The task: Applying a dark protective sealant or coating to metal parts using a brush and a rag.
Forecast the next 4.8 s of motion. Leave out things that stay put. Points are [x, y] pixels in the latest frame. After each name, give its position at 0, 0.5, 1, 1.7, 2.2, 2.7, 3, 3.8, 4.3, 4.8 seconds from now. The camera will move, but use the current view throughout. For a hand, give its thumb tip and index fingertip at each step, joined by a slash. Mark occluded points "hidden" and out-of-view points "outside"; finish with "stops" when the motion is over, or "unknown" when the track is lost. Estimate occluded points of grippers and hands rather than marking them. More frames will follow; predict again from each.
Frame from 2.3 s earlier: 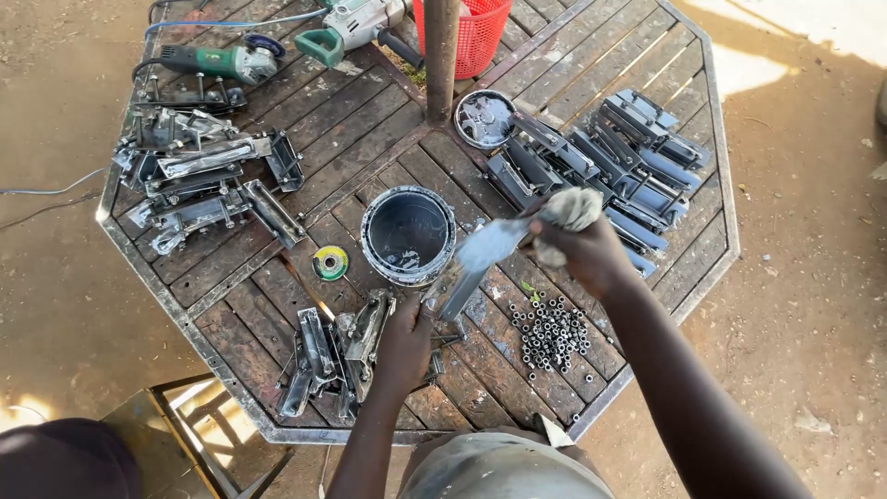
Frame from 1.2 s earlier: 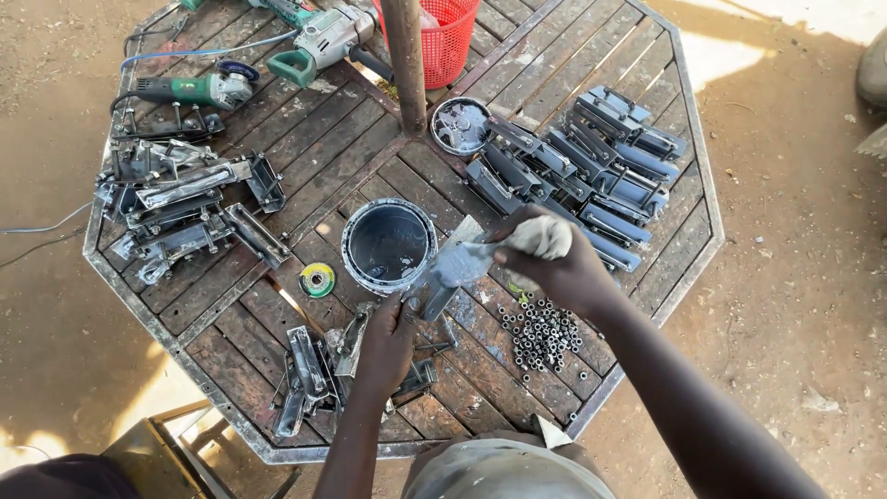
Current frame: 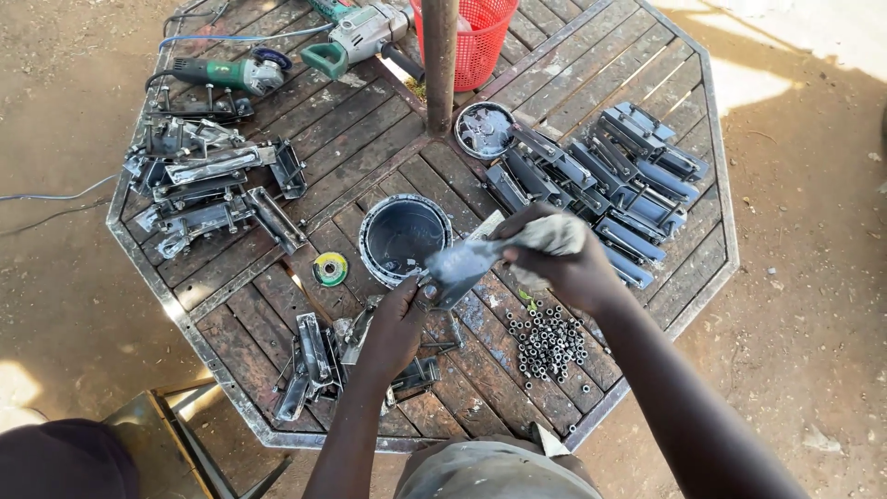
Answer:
paintbrush: [468, 258] [487, 253] [491, 224] [481, 260] [488, 258] [541, 215] [499, 261] [579, 185] [560, 259] [542, 273]
stained white rag: [552, 237] [553, 225] [572, 210] [533, 215] [550, 220] [616, 217] [590, 237] [661, 173] [580, 224] [581, 241]
metal angle bracket with holes: [457, 274] [466, 278] [457, 265] [468, 253] [463, 253] [429, 242] [456, 236] [479, 253] [494, 247] [488, 254]
left hand: [426, 287]/[435, 264] [433, 286]/[448, 272] [416, 281]/[422, 262] [425, 285]/[430, 288] [418, 287]/[422, 296] [424, 305]/[416, 310] [442, 302]/[436, 304] [455, 316]/[436, 329] [462, 313]/[451, 318] [443, 309]/[465, 310]
right hand: [500, 255]/[499, 239] [502, 243]/[503, 223] [512, 219]/[515, 203] [495, 239]/[494, 231] [509, 243]/[509, 230] [564, 212]/[568, 198] [528, 263]/[524, 238] [617, 173]/[628, 167] [546, 231]/[550, 220] [547, 242]/[552, 236]

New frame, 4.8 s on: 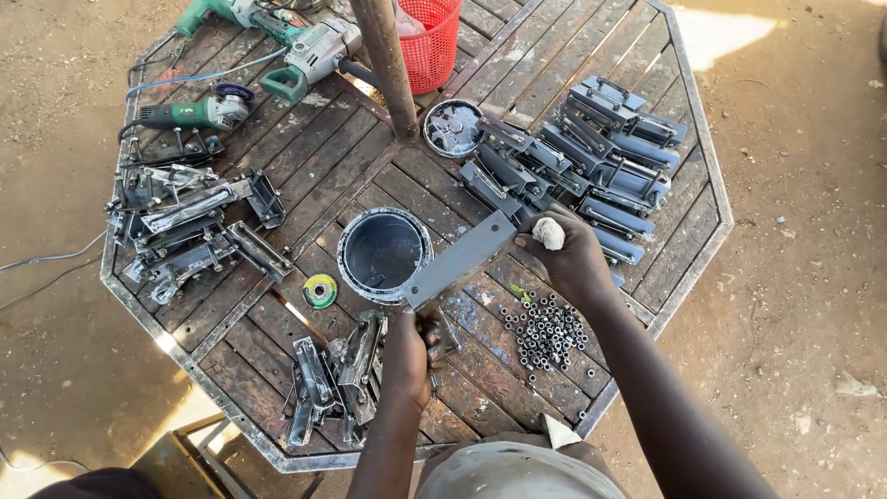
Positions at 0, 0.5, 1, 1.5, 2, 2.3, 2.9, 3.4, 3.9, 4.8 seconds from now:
paintbrush: [517, 269] [505, 282] [391, 239] [368, 245] [411, 227] [379, 260] [394, 247] [416, 214] [447, 222] [418, 248]
stained white rag: [549, 233] [513, 255] [400, 215] [378, 238] [467, 207] [431, 225] [443, 213] [467, 215] [499, 211] [492, 233]
metal angle bracket with holes: [459, 259] [444, 298] [355, 309] [337, 302] [355, 287] [374, 281] [371, 282] [376, 277] [366, 275] [390, 274]
left hand: [422, 320]/[446, 318] [412, 339]/[421, 343] [324, 356]/[330, 350] [313, 335]/[312, 349] [325, 320]/[332, 331] [341, 314]/[350, 322] [343, 312]/[352, 313] [338, 306]/[349, 307] [324, 308]/[334, 320] [355, 302]/[367, 304]
right hand: [515, 239]/[520, 232] [491, 272]/[491, 262] [391, 234]/[402, 224] [370, 248]/[374, 237] [444, 205]/[442, 200] [406, 236]/[409, 222] [419, 229]/[417, 217] [434, 221]/[439, 213] [469, 221]/[472, 220] [459, 234]/[456, 223]

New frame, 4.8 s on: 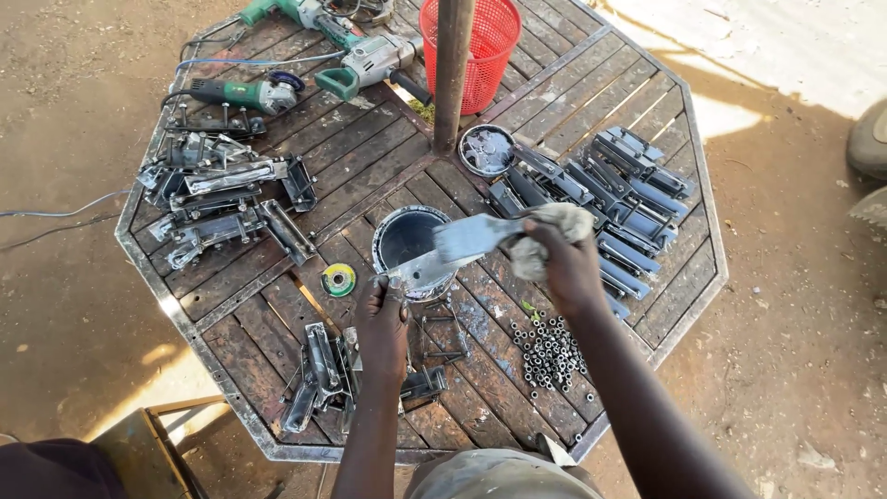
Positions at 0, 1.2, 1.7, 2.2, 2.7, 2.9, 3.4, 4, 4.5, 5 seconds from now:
paintbrush: [478, 236] [459, 258] [483, 251] [515, 238] [499, 247] [561, 240] [532, 249] [464, 227] [438, 223] [436, 223]
stained white rag: [552, 230] [531, 247] [552, 247] [601, 235] [566, 216] [620, 220] [594, 231] [495, 288] [450, 278] [456, 272]
metal angle bracket with holes: [430, 265] [443, 263] [445, 259] [436, 260] [451, 270] [464, 279] [463, 287] [383, 316] [378, 293] [365, 302]
left hand: [393, 286]/[403, 290] [402, 279]/[414, 288] [401, 275]/[412, 286] [401, 287]/[412, 291] [423, 300]/[431, 295] [421, 308]/[428, 295] [427, 312]/[436, 313] [344, 341]/[347, 345] [343, 321]/[345, 325] [324, 328]/[331, 338]
right hand: [521, 227]/[518, 218] [501, 250]/[502, 244] [513, 249]/[518, 241] [572, 224]/[569, 214] [531, 225]/[529, 218] [591, 222]/[593, 220] [565, 231]/[565, 228] [502, 262]/[500, 258] [452, 256]/[461, 249] [464, 326]/[470, 329]

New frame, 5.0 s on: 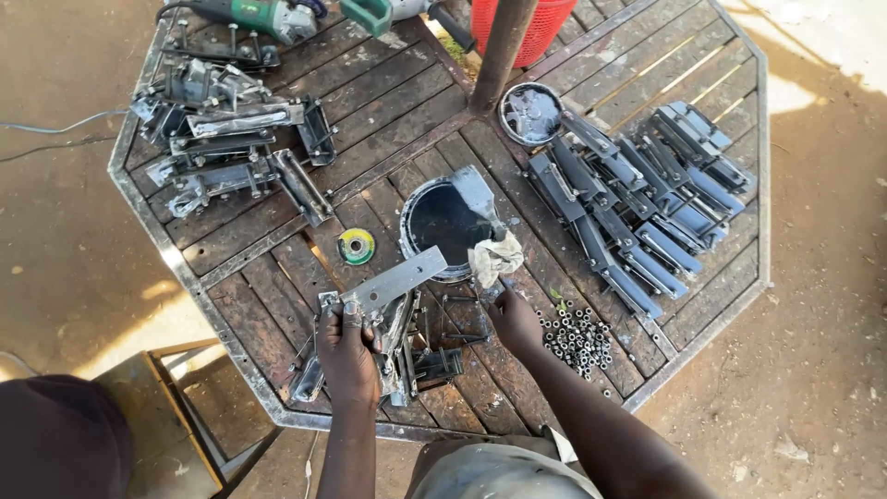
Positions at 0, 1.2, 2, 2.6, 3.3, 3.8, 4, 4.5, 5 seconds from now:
metal angle bracket with holes: [395, 281] [480, 336] [563, 362] [566, 373] [552, 346] [520, 346] [528, 354] [506, 345] [500, 361]
metal U-bolt: hidden [559, 351] [592, 375] [581, 379] [545, 348] [517, 353] [525, 361] [500, 336] [503, 354]
left hand: [349, 306]/[356, 318] [428, 355]/[447, 354] [506, 348]/[519, 351] [524, 362]/[541, 371] [493, 366]/[506, 365] [469, 316]/[483, 336] [506, 354]/[480, 355] [537, 360]/[474, 368] [528, 381]/[469, 375]
right hand: [489, 307]/[495, 311] [594, 359]/[586, 368] [634, 364]/[622, 359] [621, 382]/[607, 363] [587, 381]/[573, 357] [535, 364]/[527, 381] [532, 362]/[525, 375] [513, 357]/[505, 368] [545, 423]/[533, 426]

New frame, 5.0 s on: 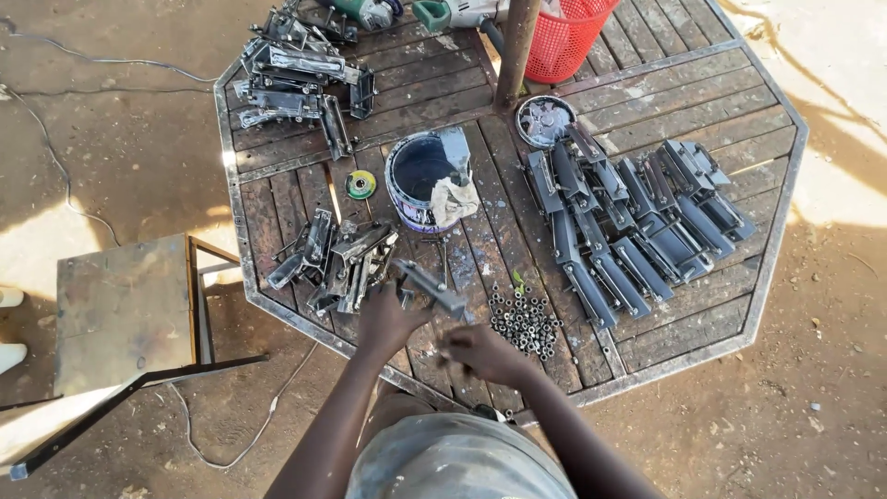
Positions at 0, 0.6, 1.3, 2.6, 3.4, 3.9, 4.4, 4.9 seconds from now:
paintbrush: [457, 152] [461, 151] [423, 157] [448, 176] [455, 160] [466, 145] [460, 141] [496, 127]
stained white rag: [453, 200] [457, 194] [434, 139] [484, 130] [495, 109] [512, 93] [508, 85] [549, 88]
metal angle bracket with holes: [431, 290] [400, 260] [378, 242] [429, 256] [436, 255] [436, 241] [438, 241] [426, 251]
metal U-bolt: [435, 284] [393, 255] [383, 234] [433, 244] [447, 240] [450, 233] [452, 235] [443, 239]
left hand: [445, 307]/[404, 299] [393, 289]/[370, 244] [365, 269]/[348, 223] [416, 275]/[414, 217] [426, 269]/[432, 214] [428, 264]/[433, 206] [429, 265]/[434, 207] [426, 269]/[406, 231]
right hand: [448, 350]/[439, 352] [470, 177]/[486, 183] [438, 147]/[441, 139] [479, 132]/[474, 135] [489, 119]/[484, 122] [505, 106]/[503, 104] [500, 99]/[496, 101] [543, 92]/[540, 94]

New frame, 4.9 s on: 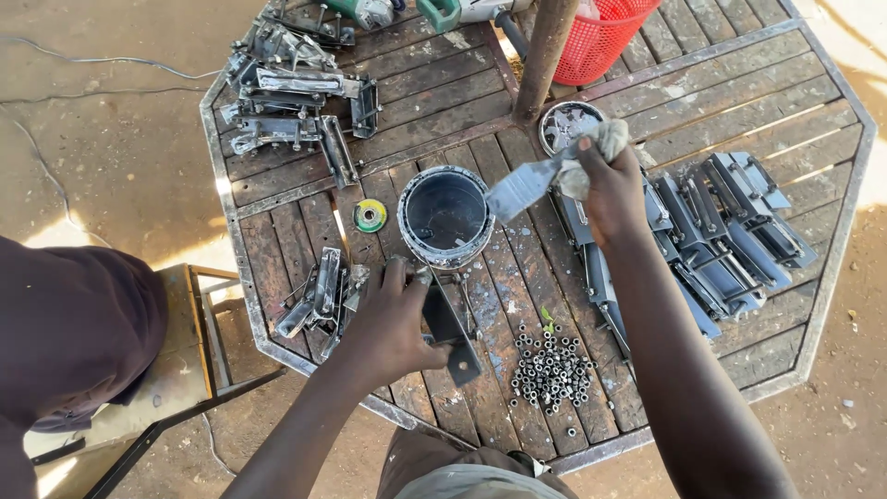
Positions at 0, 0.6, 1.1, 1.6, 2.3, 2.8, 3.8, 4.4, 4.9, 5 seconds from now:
paintbrush: [527, 187] [547, 241] [557, 238] [598, 293] [526, 351] [513, 352] [556, 342] [600, 269] [577, 277] [586, 270]
stained white rag: [596, 150] [614, 220] [633, 212] [613, 230] [518, 290] [533, 290] [586, 281] [681, 273] [649, 261] [661, 262]
metal angle bracket with holes: [449, 328] [412, 297] [462, 295] [484, 297] [483, 310] [482, 292] [520, 279] [491, 257] [502, 269] [500, 272]
metal U-bolt: [467, 313] hidden hidden hidden hidden [504, 294] hidden hidden hidden hidden
left hand: [450, 355]/[425, 302] [403, 312]/[402, 271] [445, 313]/[460, 275] [492, 328]/[456, 268] [480, 342]/[482, 275] [476, 302]/[454, 271] [480, 297]/[471, 289] [450, 277]/[449, 262] [448, 284]/[458, 266] [444, 286]/[455, 269]
right hand: [583, 140]/[579, 140] [605, 209]/[600, 213] [611, 204]/[612, 205] [591, 246]/[599, 215] [497, 305]/[501, 302] [507, 296]/[510, 297] [575, 258]/[563, 277] [650, 242]/[647, 261] [611, 242]/[617, 255] [635, 242]/[637, 251]

